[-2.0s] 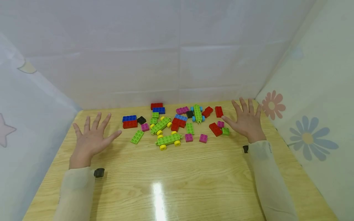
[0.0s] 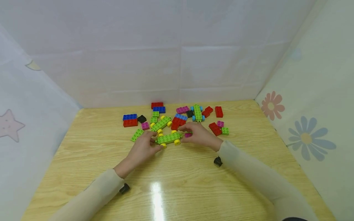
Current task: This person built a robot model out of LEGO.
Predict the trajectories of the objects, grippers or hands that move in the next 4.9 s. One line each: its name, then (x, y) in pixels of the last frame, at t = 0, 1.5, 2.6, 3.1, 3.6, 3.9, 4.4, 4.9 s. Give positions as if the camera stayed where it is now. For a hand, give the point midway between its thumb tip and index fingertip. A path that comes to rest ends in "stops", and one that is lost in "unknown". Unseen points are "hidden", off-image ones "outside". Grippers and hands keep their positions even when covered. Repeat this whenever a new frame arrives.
left hand: (156, 140) (154, 142) (158, 149) (162, 150) stops
right hand: (175, 135) (172, 139) (171, 140) (169, 144) (168, 146) stops

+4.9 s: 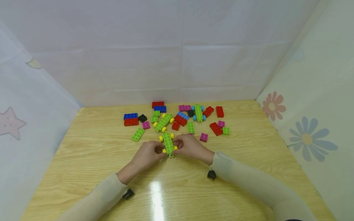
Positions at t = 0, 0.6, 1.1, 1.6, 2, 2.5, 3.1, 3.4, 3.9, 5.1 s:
right hand: (167, 148) (166, 149) (166, 149) (165, 149) (166, 149) (170, 146) (183, 137) (191, 132) (197, 133) (197, 136)

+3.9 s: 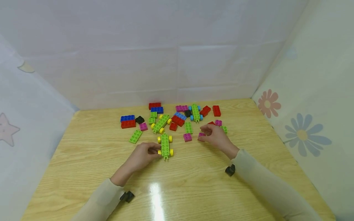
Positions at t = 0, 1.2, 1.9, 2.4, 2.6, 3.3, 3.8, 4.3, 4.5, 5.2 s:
magenta 2x2 brick: (201, 136) (201, 135) (201, 133) (193, 133) (187, 134) (171, 136) (167, 136) (165, 137) stops
right hand: (195, 133) (195, 136) (193, 134) (185, 134) (179, 135) (163, 138) (159, 138) (157, 139) stops

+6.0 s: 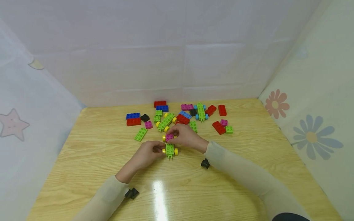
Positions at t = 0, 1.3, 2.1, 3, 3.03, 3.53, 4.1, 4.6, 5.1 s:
right hand: (162, 139) (170, 133) (176, 131) (182, 127) (183, 127) (188, 124) (188, 124) stops

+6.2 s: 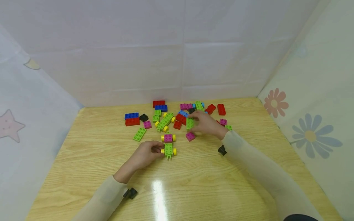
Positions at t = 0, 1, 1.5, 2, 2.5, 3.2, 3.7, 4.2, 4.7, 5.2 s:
lime green 2x4 plate: (190, 124) (172, 132) (168, 135) stops
right hand: (183, 124) (165, 132) (161, 136) stops

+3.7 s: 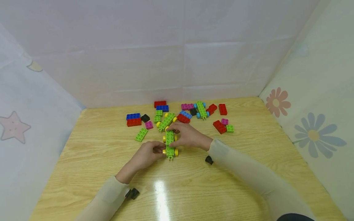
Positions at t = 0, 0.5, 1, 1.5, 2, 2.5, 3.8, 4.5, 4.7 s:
right hand: (163, 138) (163, 138) (163, 138) (162, 137) (164, 135) (173, 130) (204, 121) (215, 118) (216, 119)

